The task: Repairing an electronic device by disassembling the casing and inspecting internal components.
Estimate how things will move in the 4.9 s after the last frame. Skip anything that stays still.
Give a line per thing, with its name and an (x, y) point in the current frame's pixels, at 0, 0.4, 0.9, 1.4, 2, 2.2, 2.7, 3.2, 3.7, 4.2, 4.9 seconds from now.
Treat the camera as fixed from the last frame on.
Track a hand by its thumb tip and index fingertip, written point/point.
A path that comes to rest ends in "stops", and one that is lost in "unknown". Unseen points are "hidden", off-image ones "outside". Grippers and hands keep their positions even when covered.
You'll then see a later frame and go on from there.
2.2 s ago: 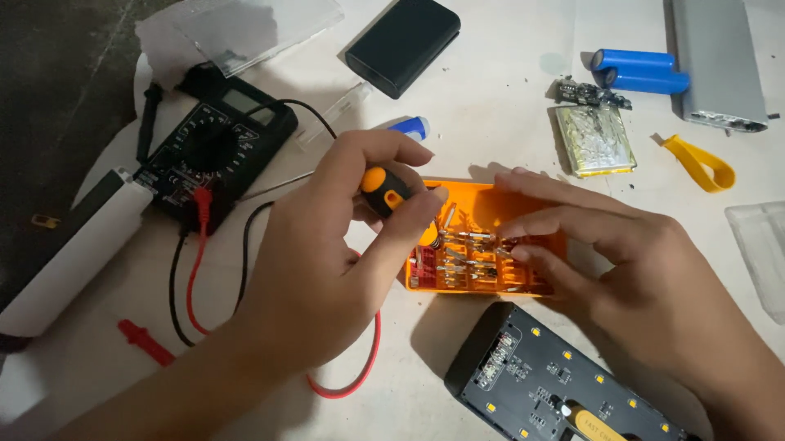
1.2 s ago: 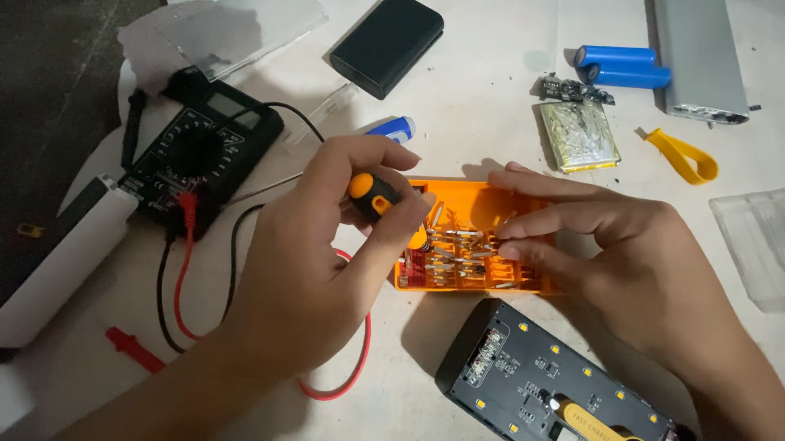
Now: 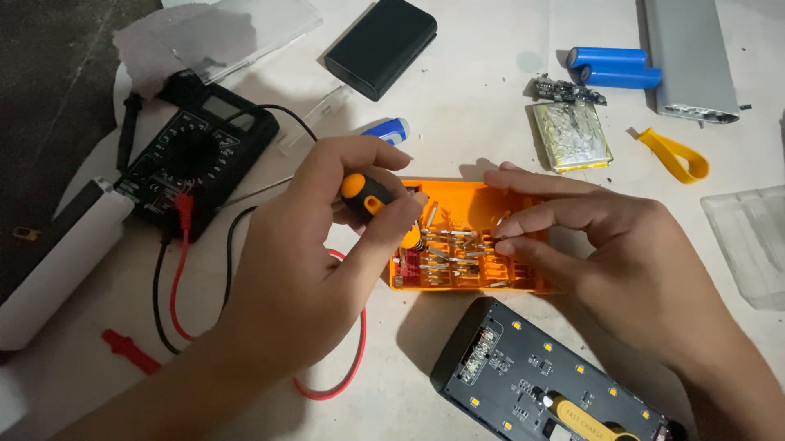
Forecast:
orange and black screwdriver: (375, 205) (375, 204) (405, 213) (422, 245) (414, 259) (421, 274) (430, 279) (438, 300) (464, 369) (468, 403) (468, 408)
small metal screwdriver bit: (492, 241) (493, 241) (530, 216) (533, 240) (514, 267) (529, 273) (541, 284) (571, 312) (627, 397) (627, 408) (618, 400)
left hand: (411, 206)/(401, 169) (409, 205)/(400, 170) (424, 232)/(419, 192) (430, 269)/(432, 203) (432, 270)/(437, 242) (447, 289)/(461, 256) (453, 292)/(453, 264) (464, 318)/(466, 287) (496, 397)/(492, 357) (508, 432)/(504, 407) (507, 427)/(497, 409)
right hand: (514, 246)/(491, 237) (513, 245)/(490, 240) (543, 218)/(542, 207) (544, 260)/(559, 218) (522, 292)/(526, 255) (528, 295)/(539, 269) (641, 316)/(617, 303) (598, 311)/(608, 312) (651, 417)/(763, 437) (630, 408)/(732, 399) (620, 398)/(707, 380)

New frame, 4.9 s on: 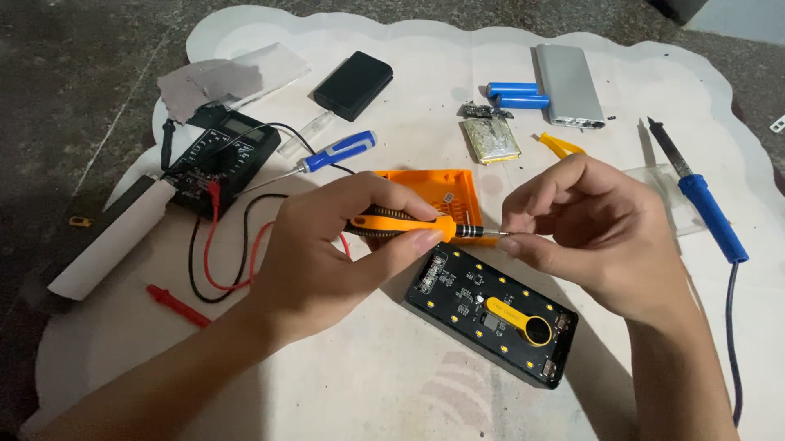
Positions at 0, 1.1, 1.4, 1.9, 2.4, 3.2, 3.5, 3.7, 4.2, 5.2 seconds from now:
orange and black screwdriver: (410, 225) (401, 227) (386, 188) (387, 187) (421, 221) (421, 223) (406, 204) (405, 202) (415, 215) (422, 219)
small metal screwdriver bit: (493, 233) (469, 233) (441, 238) (421, 263) hidden hidden (401, 286) (400, 284) (403, 293) (404, 291)
left hand: (430, 233)/(424, 223) (430, 227)/(422, 226) (425, 225)/(381, 161) (422, 225)/(395, 147) (434, 259)/(433, 191) (435, 263)/(429, 194) (426, 237)/(411, 179) (426, 235)/(409, 178) (432, 247)/(420, 191) (439, 259)/(420, 195)
right hand: (506, 250)/(539, 220) (478, 241)/(494, 216) (446, 250)/(465, 226) (453, 235)/(445, 232) (454, 238)/(428, 263) (458, 291)/(443, 232) (458, 315)/(441, 252) stops

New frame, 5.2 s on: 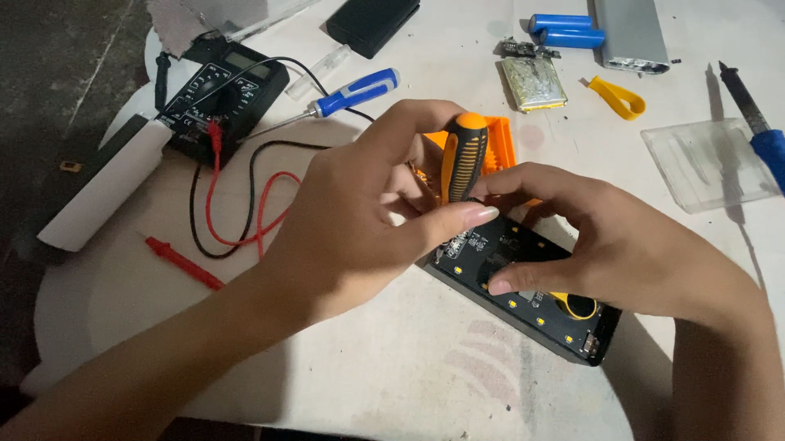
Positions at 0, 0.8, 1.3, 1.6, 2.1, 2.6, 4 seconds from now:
orange and black screwdriver: (462, 169) (479, 206) (467, 237) (463, 219) (464, 207) (442, 173) (435, 121)
left hand: (483, 219)/(462, 138) (474, 241)/(511, 177) (420, 251)/(515, 249) (464, 238)/(504, 237) (454, 232)/(518, 195) (473, 211)/(466, 146) (333, 106)/(335, 94)
right hand: (492, 287)/(473, 207) (491, 285)/(464, 211) (490, 283)/(487, 240) (488, 282)/(508, 243) (490, 284)/(481, 224) (494, 289)/(467, 201) (493, 286)/(465, 188)

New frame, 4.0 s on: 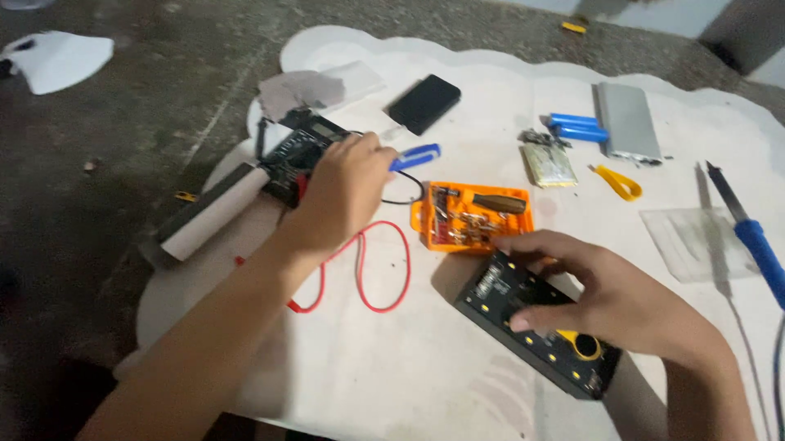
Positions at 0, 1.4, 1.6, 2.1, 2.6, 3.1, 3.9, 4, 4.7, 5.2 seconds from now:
blue and grey screwdriver: (395, 162) (543, 215) (545, 216) (548, 222) (560, 219) (551, 220) (559, 237) (552, 229) (554, 242) (543, 227)
left hand: (391, 171)/(394, 163) (514, 250)/(540, 225) (514, 250)/(538, 226) (516, 252)/(548, 230) (515, 296)/(508, 283) (503, 288)/(511, 289) (506, 288)/(496, 288) (501, 286)/(487, 283) (490, 295)/(460, 296) (506, 288)/(462, 282)
right hand: (514, 326)/(494, 245) (502, 288)/(502, 310) (502, 289)/(500, 306) (603, 229)/(537, 168) (530, 248)/(545, 187) (516, 268)/(522, 220) (506, 289)/(548, 239) (500, 288)/(530, 231) (503, 294)/(535, 245) (519, 271)/(491, 233)

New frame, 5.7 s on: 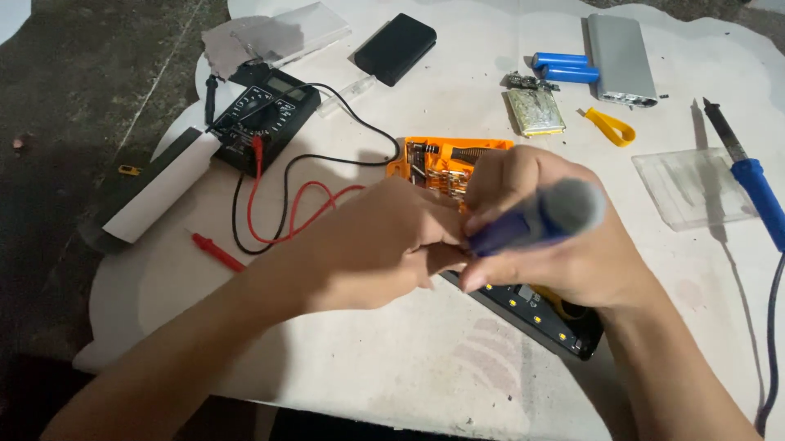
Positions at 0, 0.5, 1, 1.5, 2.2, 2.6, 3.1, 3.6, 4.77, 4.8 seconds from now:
blue and grey screwdriver: (515, 229) (513, 189) (521, 192) (508, 187) (524, 210) (529, 206) (527, 224) (616, 103) (621, 61) (619, 61)
black power bank with exposed circuit board: (516, 284) (518, 284) (523, 283) (514, 283) (512, 287) (521, 288) (520, 291) (528, 289) (501, 275) (498, 274)
left hand: (463, 263)/(436, 275) (474, 256)/(486, 262) (474, 264)/(437, 269) (463, 264)/(457, 250) (469, 268)/(463, 278) (466, 268)/(467, 279) (476, 260)/(464, 277) (471, 293)/(498, 229) (465, 314)/(483, 236) (465, 314)/(482, 236)
right hand: (464, 287)/(512, 234) (494, 234)/(479, 212) (474, 253)/(482, 231) (504, 234)/(458, 173) (458, 280)/(495, 220) (496, 251)/(469, 239) (484, 273)/(492, 244) (579, 160)/(558, 128) (613, 80)/(590, 71) (610, 79)/(589, 72)

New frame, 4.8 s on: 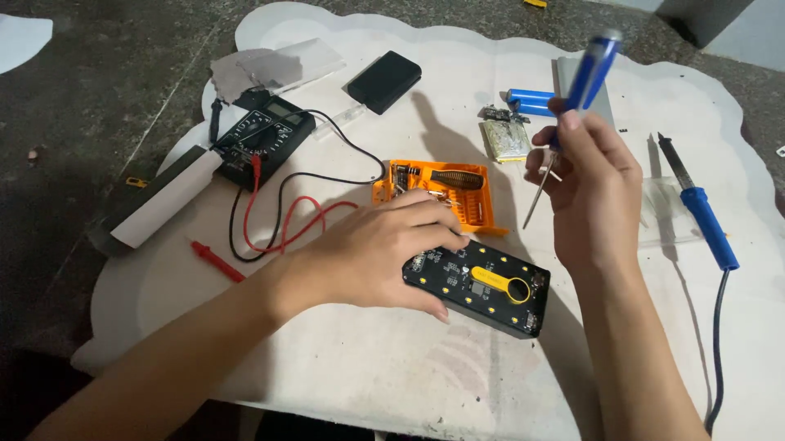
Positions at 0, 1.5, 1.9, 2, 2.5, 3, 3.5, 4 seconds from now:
blue and grey screwdriver: (574, 104) (501, 171) (511, 192) stops
clear plastic lid: (662, 212) (662, 212) (662, 212) (658, 207) (643, 192) (661, 200) (605, 202) (597, 204)
left hand: (444, 319)/(461, 250) (445, 299)/(459, 249) (430, 204)/(422, 195) (404, 168)/(404, 165) (423, 199)/(419, 190) (425, 191)/(423, 185) (424, 189)/(423, 185) (437, 318)/(473, 224)
right hand: (565, 119)/(550, 113) (504, 180)/(504, 181) (511, 171)/(519, 175) (570, 170)/(577, 177) (615, 211)/(616, 205) (647, 179)/(641, 180) (590, 200)/(591, 164) (568, 181)/(569, 162)

